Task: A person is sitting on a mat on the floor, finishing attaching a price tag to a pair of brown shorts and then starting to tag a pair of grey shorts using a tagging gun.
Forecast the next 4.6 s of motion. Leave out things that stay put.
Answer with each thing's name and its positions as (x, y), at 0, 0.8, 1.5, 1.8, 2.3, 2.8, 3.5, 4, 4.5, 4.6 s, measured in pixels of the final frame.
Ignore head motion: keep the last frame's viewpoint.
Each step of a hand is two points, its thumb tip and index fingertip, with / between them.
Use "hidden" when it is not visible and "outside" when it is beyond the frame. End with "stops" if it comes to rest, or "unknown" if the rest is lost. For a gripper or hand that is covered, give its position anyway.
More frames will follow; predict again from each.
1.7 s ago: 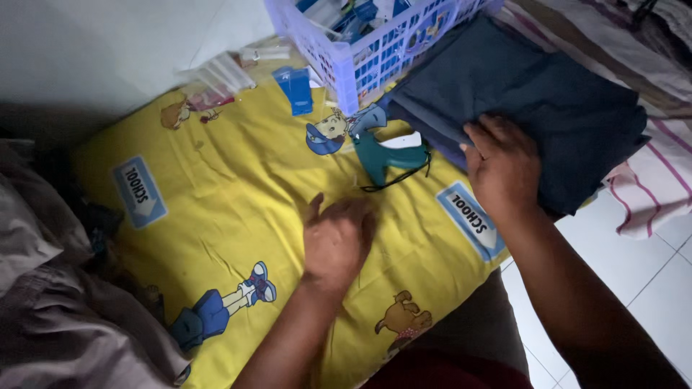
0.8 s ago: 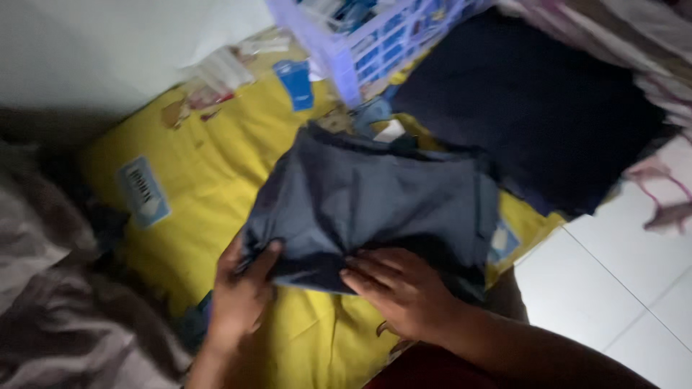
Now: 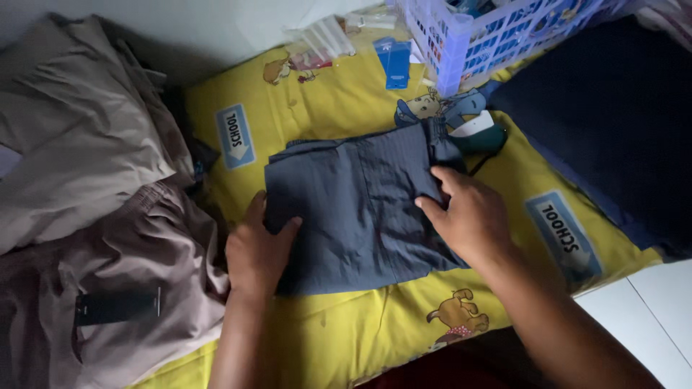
grey shorts: (362, 211) (356, 211) (356, 227) (341, 201) (299, 139) (306, 141) (346, 221) (341, 220) (330, 209) (321, 192)
left hand: (297, 220)/(263, 195) (261, 228)/(255, 224) (274, 186)/(249, 176) (245, 163)/(248, 162) (252, 152)/(213, 139) (243, 199)/(228, 162) (274, 208)/(237, 221) (261, 211)/(243, 195) (234, 205)/(185, 181) (215, 199)/(166, 180)
right hand: (421, 199)/(432, 169) (429, 182)/(440, 174) (399, 188)/(412, 137) (399, 133)/(395, 99) (318, 138)/(338, 92) (383, 106)/(389, 113) (385, 152)/(402, 124) (378, 138)/(379, 98) (375, 139)/(386, 85) (392, 98)/(398, 52)

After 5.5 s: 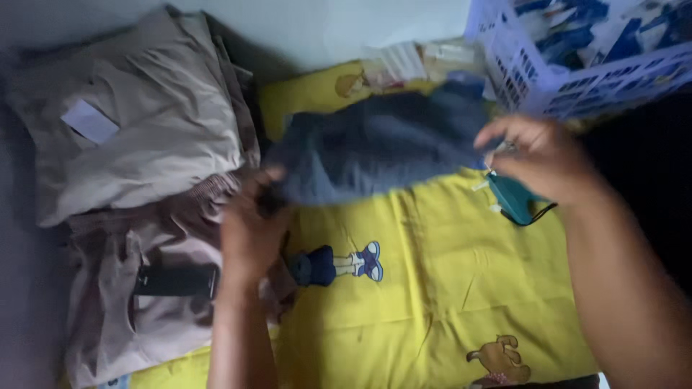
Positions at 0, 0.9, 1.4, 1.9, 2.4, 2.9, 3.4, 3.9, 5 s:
grey shorts: (378, 146) (379, 179) (371, 164) (366, 167) stops
left hand: (293, 206)/(279, 172) (297, 154)/(282, 151) (280, 149)/(265, 124) (348, 188)/(334, 149) (379, 190)/(379, 183) (394, 180)/(391, 169) (390, 178)/(390, 177) (389, 177)/(391, 176) (394, 182)/(395, 171)
right hand: (489, 160)/(480, 144) (440, 132)/(449, 114) (434, 99)/(442, 68) (384, 157)/(393, 142) (412, 165)/(402, 170) (409, 168)/(405, 168) (405, 179)/(401, 170) (400, 189)/(397, 176) (411, 183)/(411, 170)

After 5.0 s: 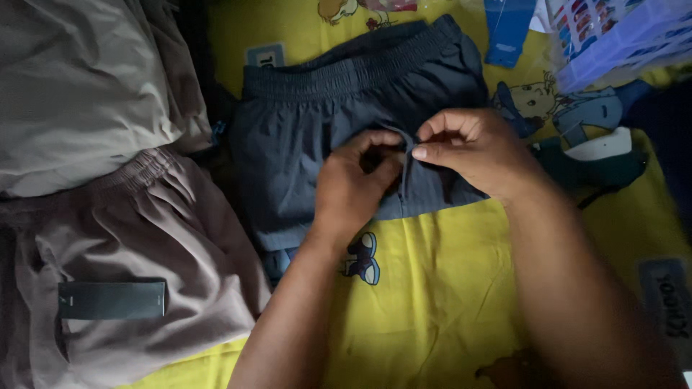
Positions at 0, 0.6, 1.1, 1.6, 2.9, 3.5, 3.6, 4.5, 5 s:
left hand: (399, 155)/(400, 139) (383, 146)/(386, 143) (392, 148)/(388, 143) (380, 156)/(378, 146) (393, 146)/(390, 145) (384, 154)/(394, 145) (383, 156)/(395, 145) (388, 160)/(386, 145) (384, 153)/(389, 149)
right hand: (421, 155)/(421, 136) (422, 151)/(419, 134) (428, 149)/(425, 133) (430, 144)/(424, 126) (399, 162)/(404, 141) (416, 147)/(409, 138) (415, 148)/(406, 142) (413, 155)/(407, 148) (418, 147)/(416, 137)

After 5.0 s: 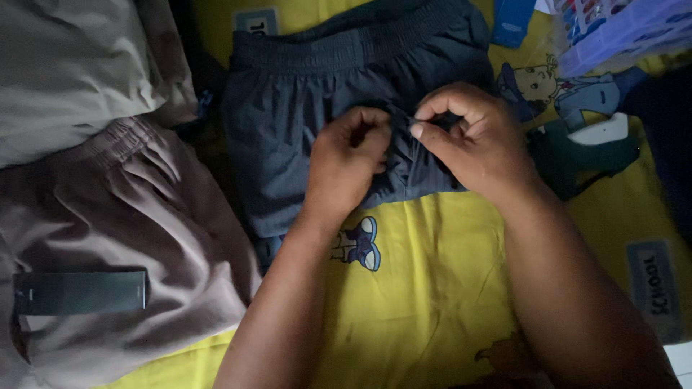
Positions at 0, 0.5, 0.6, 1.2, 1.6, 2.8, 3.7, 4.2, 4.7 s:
green tagging gun: (582, 151) (582, 151) (582, 151) (582, 151) (582, 151) (582, 151) (582, 151) (582, 151) (556, 148)
blue price tag: (512, 18) (512, 18) (512, 18) (512, 18) (512, 18) outside (428, 86) (424, 96) (419, 101)
left hand: (385, 131)/(389, 128) (389, 124)/(390, 128) (391, 127)/(389, 124) (400, 126)/(394, 123) (384, 127)/(384, 121) (382, 126)/(390, 113) (393, 133)/(393, 114) (390, 136)/(386, 114) (389, 139)/(389, 120)
right hand: (421, 125)/(420, 115) (419, 128)/(417, 116) (417, 131)/(416, 119) (416, 128)/(417, 115) (414, 129)/(413, 116) (516, 27)/(533, 24) (413, 118)/(421, 122) (419, 134)/(420, 125) (565, 181)/(559, 125)

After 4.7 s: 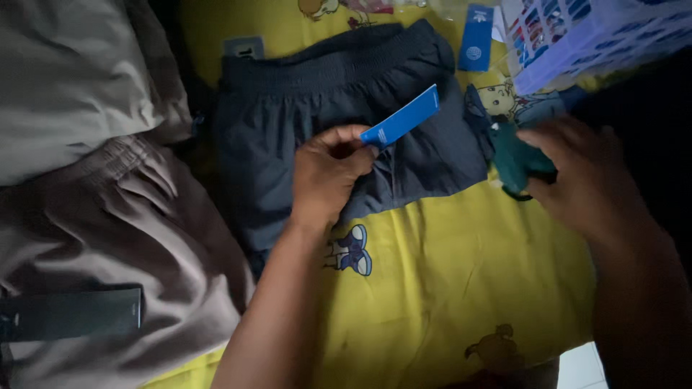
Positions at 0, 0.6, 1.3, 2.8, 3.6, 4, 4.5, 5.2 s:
green tagging gun: (519, 157) (456, 174) (429, 166) (519, 127) (445, 162) (442, 162) (445, 163) (451, 159)
blue price tag: (401, 117) (407, 116) (404, 112) (471, 108) (398, 126) (402, 126) (402, 130) (407, 139)
left hand: (374, 152)/(374, 135) (378, 146)/(378, 135) (383, 155)/(358, 117) (373, 142)/(373, 150) (383, 143)/(381, 125) (384, 147)/(382, 128) (383, 148)/(373, 134) (396, 154)/(394, 135)
right hand: (529, 185)/(520, 137) (455, 170)/(447, 149) (425, 169)/(413, 139) (486, 141)/(469, 128) (422, 159)/(425, 133) (421, 159)/(420, 134) (429, 157)/(422, 143) (421, 160)/(418, 141)

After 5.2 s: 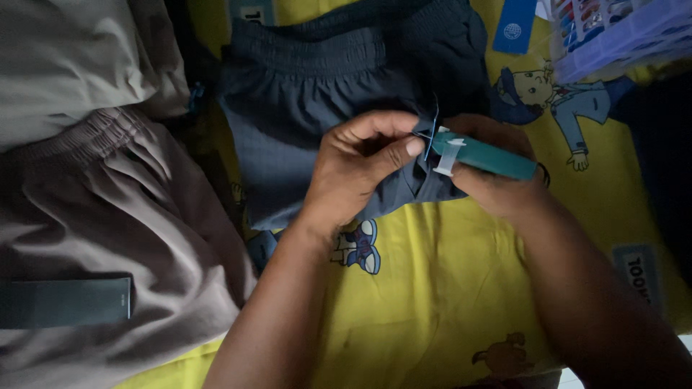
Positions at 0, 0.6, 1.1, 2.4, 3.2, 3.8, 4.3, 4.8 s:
green tagging gun: (482, 157) (493, 145) (493, 139) (488, 142) (485, 144) (486, 148) (477, 149) (485, 148)
blue price tag: (432, 130) (443, 132) (444, 132) (441, 136) (437, 139) (438, 143) (423, 139) (435, 139)
left hand: (419, 148)/(418, 124) (422, 143)/(433, 117) (423, 141)/(423, 121) (428, 147)/(425, 128) (422, 148)/(423, 130) (432, 153)/(434, 136) (422, 147)/(408, 133) (430, 159)/(427, 126)
right hand: (443, 153)/(442, 131) (451, 163)/(452, 133) (453, 166)/(452, 135) (447, 169)/(441, 144) (444, 172)/(436, 140) (441, 175)/(439, 156) (437, 166)/(444, 158) (440, 168)/(434, 154)

